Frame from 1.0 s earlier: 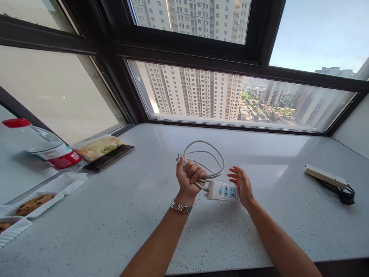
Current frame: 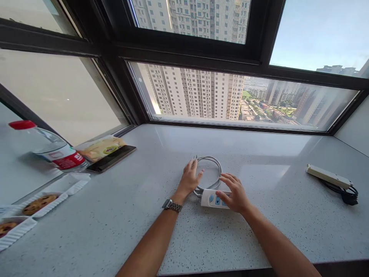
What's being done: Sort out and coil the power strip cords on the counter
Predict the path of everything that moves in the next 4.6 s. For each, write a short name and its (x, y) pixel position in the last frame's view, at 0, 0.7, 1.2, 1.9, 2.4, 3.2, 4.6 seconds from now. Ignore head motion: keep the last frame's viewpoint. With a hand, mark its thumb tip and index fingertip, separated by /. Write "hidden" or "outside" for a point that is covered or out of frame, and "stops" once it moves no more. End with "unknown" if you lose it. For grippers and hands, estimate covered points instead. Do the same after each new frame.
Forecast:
white power strip with grey cord: (216, 199) (215, 204) (222, 207) (225, 207) (244, 167) (244, 161) (308, 149)
left hand: (203, 170)/(198, 160) (207, 173)/(205, 165) (212, 177)/(209, 168) (207, 169)/(210, 170) (217, 179)/(217, 176) (208, 171)/(205, 179) (214, 174)/(212, 181)
right hand: (215, 192)/(216, 179) (212, 195)/(212, 186) (196, 220)/(195, 204) (204, 215)/(202, 196) (236, 182)/(232, 171) (233, 177)/(233, 175) unknown

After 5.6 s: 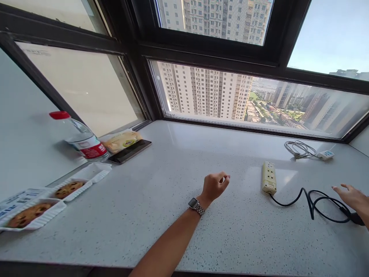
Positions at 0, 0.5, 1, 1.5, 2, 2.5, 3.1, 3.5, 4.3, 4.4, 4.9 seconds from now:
cream power strip with black cord: (269, 177) (269, 177) (271, 177) (269, 173) (269, 178) (268, 177) (281, 177) (282, 175) (283, 178) (282, 179) (277, 177)
left hand: (229, 176)/(226, 183) (229, 176)/(226, 183) (234, 179)/(230, 186) (232, 176)/(238, 170) (209, 158)/(211, 161) (172, 153)/(178, 157) (170, 154)/(175, 159) (199, 158)/(195, 169) (212, 160)/(204, 173) (220, 164)/(211, 178) (216, 161)/(212, 177)
right hand: (331, 178)/(337, 183) (350, 205)/(362, 206) (330, 171)/(334, 163) (224, 170)/(222, 163) (239, 165)/(236, 179) (227, 239)/(228, 217) (288, 187)/(296, 196) (276, 179)/(273, 173) (265, 168)/(265, 182) (249, 170)/(253, 183) (219, 200)/(230, 205)

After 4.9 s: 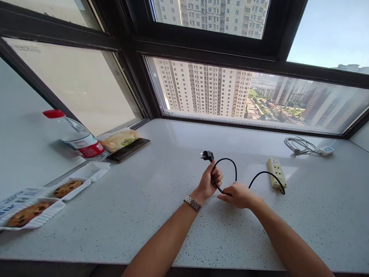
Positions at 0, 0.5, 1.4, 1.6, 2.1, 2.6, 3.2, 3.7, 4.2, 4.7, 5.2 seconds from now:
cream power strip with black cord: (277, 173) (278, 172) (258, 179) (258, 178) (239, 181) (242, 181) (237, 184) stops
left hand: (214, 158)/(212, 174) (178, 153)/(183, 169) (230, 168)/(228, 178) (221, 161)/(217, 174) (197, 152)/(197, 172) (205, 156)/(198, 173) unknown
right hand: (218, 197)/(230, 201) (251, 176)/(261, 185) (223, 182)/(224, 188) (220, 187)/(224, 185) (237, 174)/(241, 167) (259, 164)/(251, 163) (258, 165)/(246, 161) (257, 165)/(245, 165) (257, 164)/(244, 167) (252, 165)/(244, 171) (258, 163)/(249, 168)

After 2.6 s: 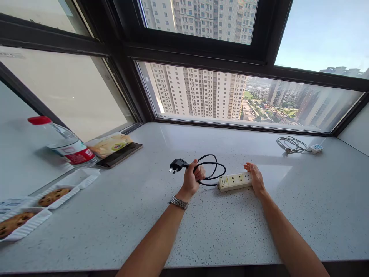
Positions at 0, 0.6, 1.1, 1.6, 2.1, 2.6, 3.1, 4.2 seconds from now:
cream power strip with black cord: (235, 182) (231, 185) (234, 184) (233, 185) (232, 184) (232, 186) (237, 185) (311, 181)
right hand: (252, 164)/(244, 164) (250, 165)/(239, 162) (249, 164)/(239, 165) (250, 164)/(237, 168) (245, 165)/(237, 171) (250, 163)/(242, 169) (204, 203)/(205, 180) (295, 184)/(292, 174)

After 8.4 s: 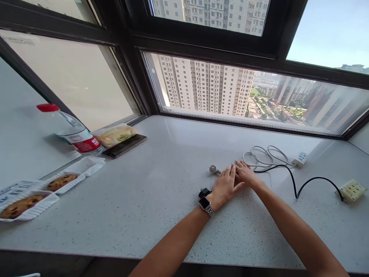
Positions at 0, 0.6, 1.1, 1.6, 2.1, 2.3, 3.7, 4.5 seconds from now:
white power strip with grey cord: (300, 159) (310, 160) (310, 160) (313, 159) (314, 156) (315, 157) (300, 160) (296, 160)
cream power strip with black cord: (351, 191) (350, 189) (350, 190) (349, 189) (343, 187) (345, 187) (329, 187) (324, 188)
left hand: (243, 182)/(238, 167) (203, 172)/(201, 173) (247, 185)/(243, 173) (243, 133)/(240, 146) (230, 139)/(229, 148) (230, 144)/(232, 150) (236, 167)/(228, 174) (232, 167)/(228, 174)
right hand: (233, 171)/(231, 166) (291, 167)/(291, 172) (243, 179)/(242, 164) (252, 157)/(254, 144) (270, 174)/(255, 157) (300, 166)/(268, 153) (228, 203)/(232, 203) (225, 203)/(226, 209)

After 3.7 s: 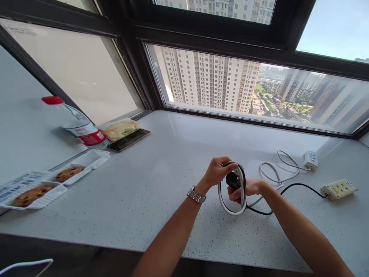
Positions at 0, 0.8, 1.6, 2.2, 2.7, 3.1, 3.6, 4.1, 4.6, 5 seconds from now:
left hand: (239, 164)/(231, 171) (235, 164)/(231, 172) (236, 163)/(231, 177) (234, 169)/(228, 172) (238, 167)/(231, 172) (246, 174)/(247, 173) (247, 172)/(247, 165) (246, 172)/(246, 167) (247, 175)/(247, 170) (251, 178)/(249, 174)
right hand: (230, 200)/(234, 200) (227, 201)/(228, 206) (237, 190)/(242, 197) (240, 180)/(232, 179) (238, 188)/(240, 193) (251, 165)/(246, 176) (245, 172)/(237, 179) (245, 173)/(241, 178) (250, 172)/(246, 164) (256, 181)/(251, 173)

